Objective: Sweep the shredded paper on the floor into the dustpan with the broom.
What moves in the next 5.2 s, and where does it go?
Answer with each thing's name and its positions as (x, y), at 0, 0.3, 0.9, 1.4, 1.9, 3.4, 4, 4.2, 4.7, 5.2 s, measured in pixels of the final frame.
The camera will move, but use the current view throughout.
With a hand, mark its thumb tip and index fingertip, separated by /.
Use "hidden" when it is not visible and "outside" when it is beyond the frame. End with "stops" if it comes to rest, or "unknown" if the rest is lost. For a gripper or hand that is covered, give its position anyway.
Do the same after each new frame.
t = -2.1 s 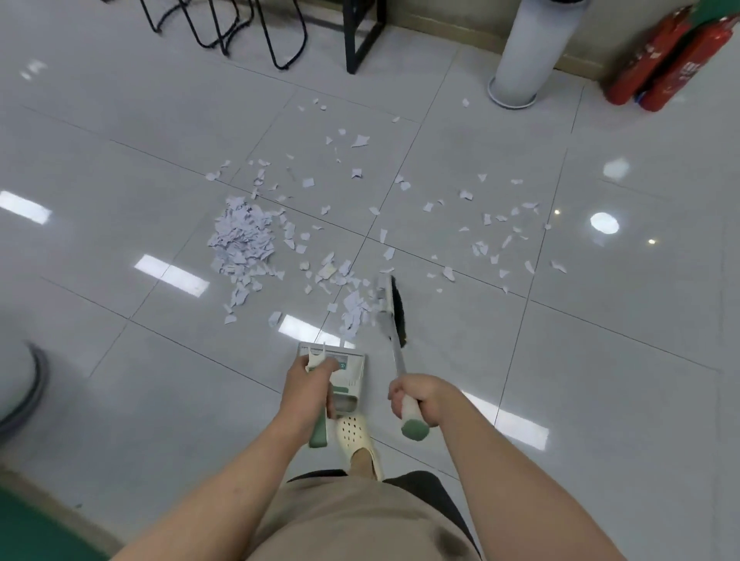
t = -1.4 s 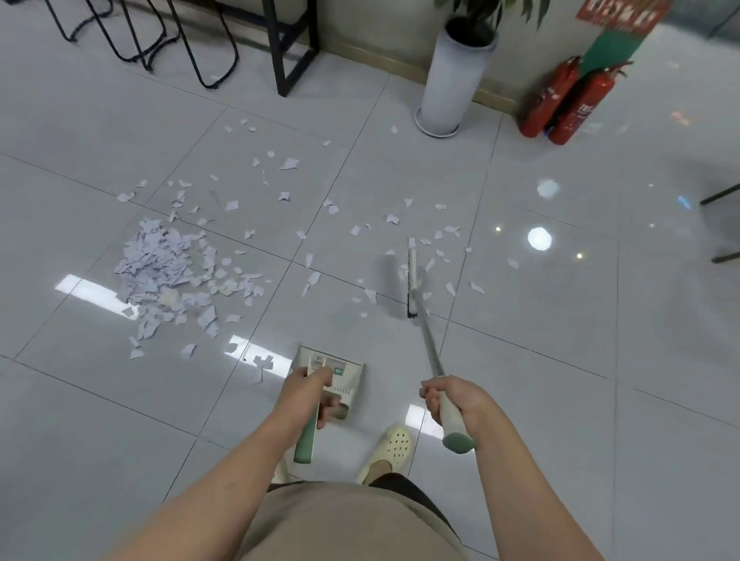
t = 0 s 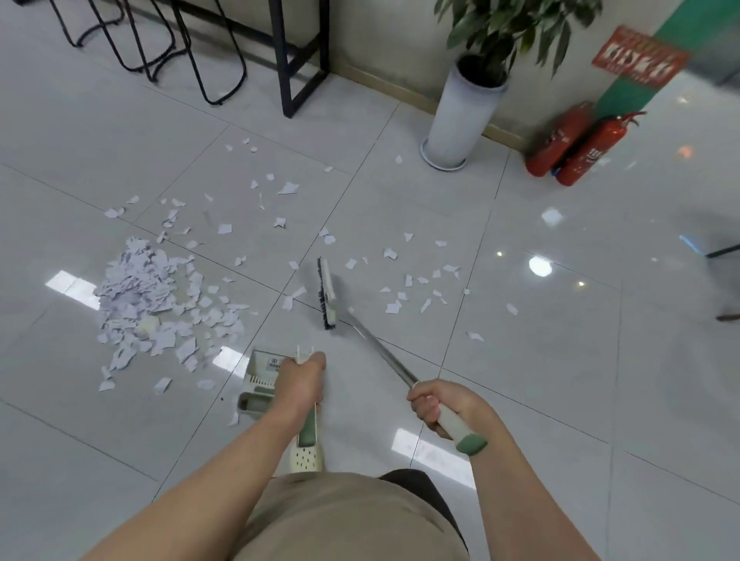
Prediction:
long-handled broom with white and green grip: (376, 344) (496, 338) (598, 320) (482, 302) (472, 265) (404, 189) (463, 120) (483, 118) (409, 136) (330, 114)
white and green long-handled dustpan: (273, 384) (358, 349) (477, 321) (435, 324) (404, 313) (397, 222) (431, 155) (443, 139) (401, 133) (361, 124)
left hand: (322, 361)/(316, 366) (371, 338)/(370, 347) (442, 338)/(441, 340) (421, 341)/(425, 346) (403, 333)/(408, 336) (403, 228)/(404, 235) (427, 159)/(431, 162) (431, 145)/(436, 151) (387, 144)/(391, 146) (374, 136)/(376, 136)
right hand: (409, 403)/(421, 394) (506, 393)/(518, 386) (603, 344)/(607, 337) (498, 359)/(489, 356) (499, 298)/(509, 288) (435, 214)/(437, 199) (484, 146)/(485, 135) (500, 142)/(498, 135) (431, 158)/(423, 168) (373, 122)/(370, 118)

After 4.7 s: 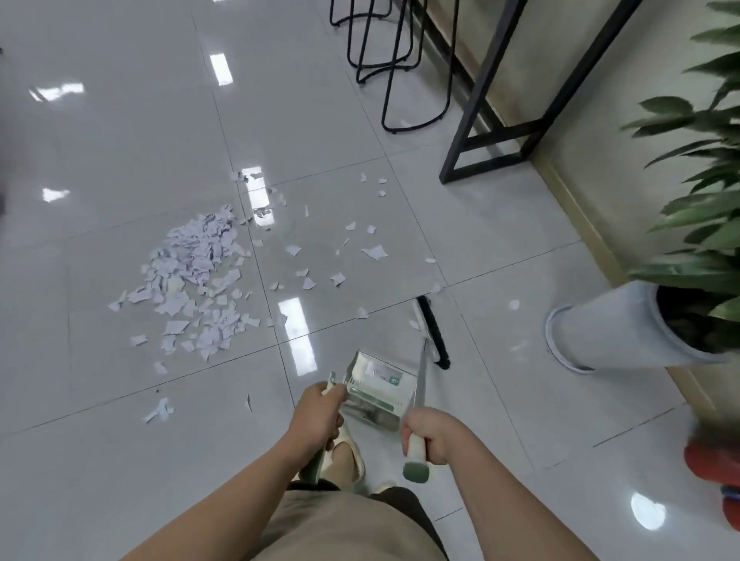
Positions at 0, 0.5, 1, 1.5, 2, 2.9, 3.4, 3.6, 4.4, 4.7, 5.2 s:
long-handled broom with white and green grip: (422, 376) (322, 293) (563, 278) (575, 264) (394, 204) (438, 92) (383, 86) (373, 66) outside outside outside
white and green long-handled dustpan: (376, 391) (337, 338) (429, 288) (447, 252) (353, 241) (358, 154) (361, 105) (354, 89) (356, 25) (354, 12) outside
left hand: (342, 391)/(340, 400) (333, 369)/(333, 371) (421, 307)/(424, 315) (440, 275)/(443, 291) (342, 258)/(346, 265) (344, 162)/(346, 168) (354, 119)/(356, 122) (357, 101)/(362, 104) (348, 32)/(349, 34) (348, 21)/(350, 23) (353, 10)/(356, 11)
right hand: (409, 441)/(400, 433) (365, 340)/(367, 333) (557, 327)/(566, 321) (554, 305)/(553, 297) (409, 240)/(418, 227) (449, 115)/(449, 106) (412, 109)/(413, 94) (413, 83)/(414, 71) (438, 4)/outside outside outside

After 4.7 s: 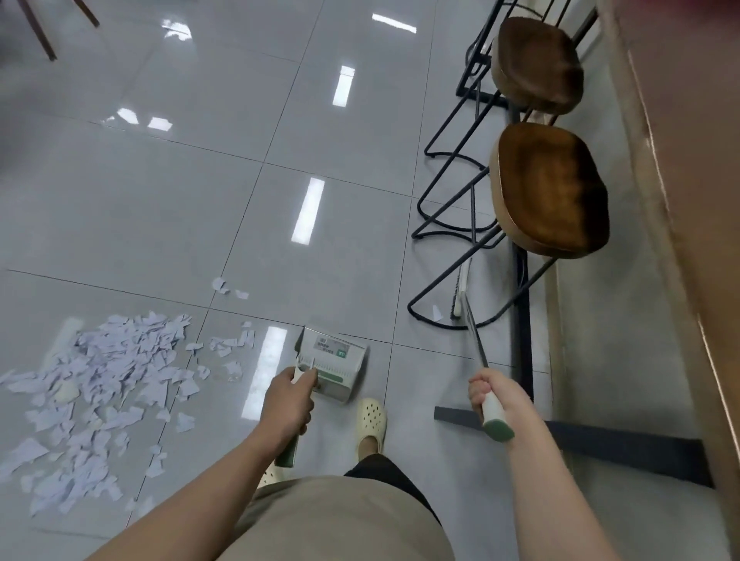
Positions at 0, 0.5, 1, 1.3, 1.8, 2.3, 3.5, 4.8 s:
long-handled broom with white and green grip: (475, 338) (474, 296) (454, 312) (376, 314) (371, 224) (308, 226) (175, 323) (122, 411)
white and green long-handled dustpan: (330, 364) (348, 313) (329, 303) (270, 298) (229, 274) (222, 276) (119, 425) (228, 441)
left hand: (311, 377)/(310, 387) (336, 348)/(339, 355) (317, 332)/(317, 340) (271, 307)/(269, 311) (232, 281)/(235, 289) (230, 287)/(238, 290) (139, 427)/(155, 416) (258, 426)/(258, 414)
right hand: (467, 386)/(483, 382) (487, 333)/(504, 336) (441, 347)/(456, 340) (389, 332)/(406, 326) (382, 261)/(386, 250) (332, 262)/(326, 249) (200, 350)/(187, 331) (148, 373)/(129, 365)

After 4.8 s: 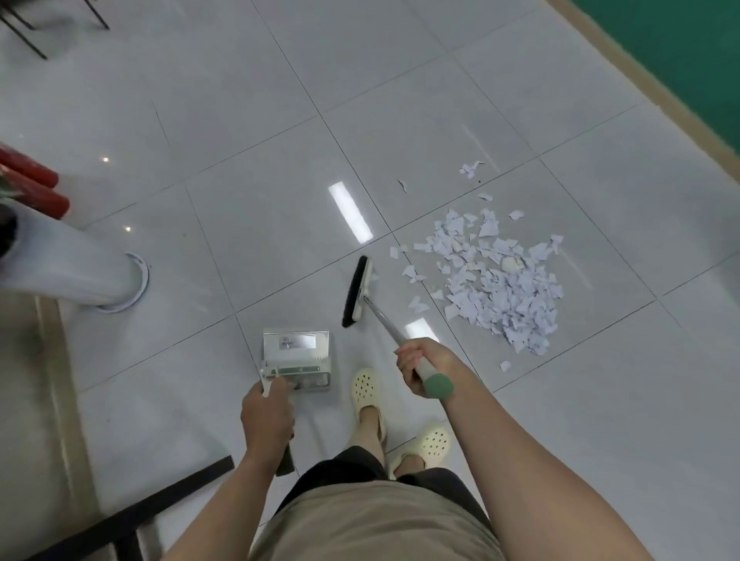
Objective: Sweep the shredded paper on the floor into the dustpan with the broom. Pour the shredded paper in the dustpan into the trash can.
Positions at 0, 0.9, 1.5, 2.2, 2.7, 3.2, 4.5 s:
long-handled broom with white and green grip: (385, 323) (619, 288) (600, 302) (598, 325) (627, 329) (589, 340) (627, 335)
white and green long-handled dustpan: (296, 359) (447, 291) (539, 267) (518, 270) (526, 267) (532, 266) (494, 279)
pile of white shredded paper: (497, 281) (497, 281) (555, 244) (548, 245) (554, 258) (556, 252) (513, 265)
left hand: (282, 384)/(284, 395) (425, 279)/(425, 290) (520, 281)/(520, 283) (509, 268)/(505, 272) (525, 282)/(525, 284) (546, 286)/(536, 286) (385, 392)/(380, 387)
right hand: (395, 357)/(415, 352) (635, 348)/(670, 351) (599, 360)/(595, 356) (631, 406)/(653, 395) (620, 391)/(626, 393) (642, 436)/(640, 429) (652, 422)/(652, 417)

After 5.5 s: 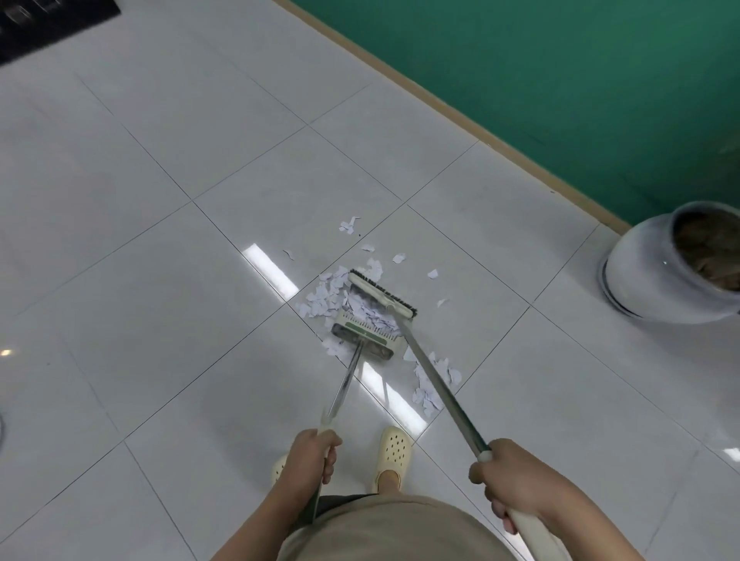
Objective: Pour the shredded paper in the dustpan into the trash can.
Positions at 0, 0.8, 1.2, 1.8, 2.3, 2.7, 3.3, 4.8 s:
long-handled broom with white and green grip: (443, 393) (454, 400) (531, 463) outside outside outside outside hidden
white and green long-handled dustpan: (368, 327) (409, 299) (498, 342) outside outside outside outside hidden
pile of white shredded paper: (368, 308) (420, 284) (512, 331) outside outside outside outside hidden
left hand: (339, 443)/(330, 454) (361, 400)/(350, 403) (419, 412)/(413, 411) outside/(691, 546) outside outside outside unknown
right hand: (480, 482)/(484, 477) (468, 445)/(459, 464) (534, 494)/(530, 512) outside outside outside outside unknown

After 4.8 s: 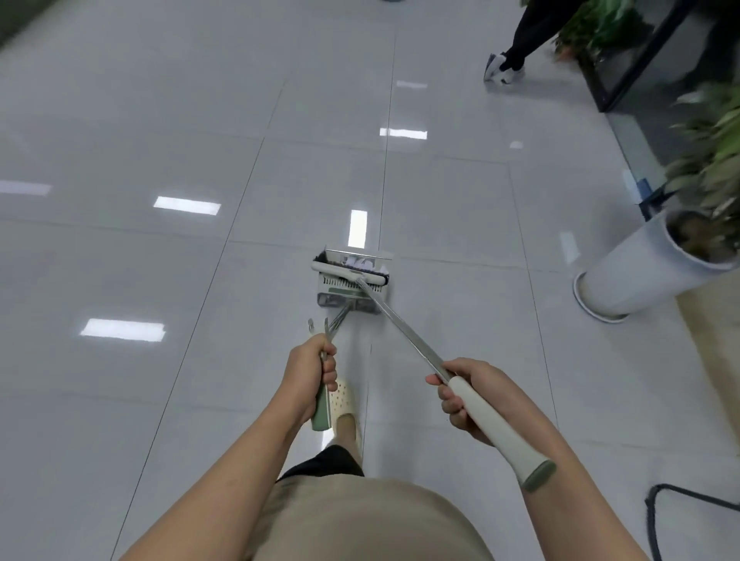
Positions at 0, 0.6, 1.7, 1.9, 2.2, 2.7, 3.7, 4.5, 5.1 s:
long-handled broom with white and green grip: (419, 345) (370, 86) outside outside outside outside outside outside outside
white and green long-handled dustpan: (353, 283) (330, 57) outside outside outside outside outside outside outside
pile of white shredded paper: (360, 264) (332, 42) outside outside outside outside outside outside outside
left hand: (333, 354)/(322, 355) (318, 105)/(313, 100) outside outside outside outside outside outside outside
right hand: (440, 370)/(428, 385) (382, 96)/(375, 106) outside outside outside outside outside outside outside

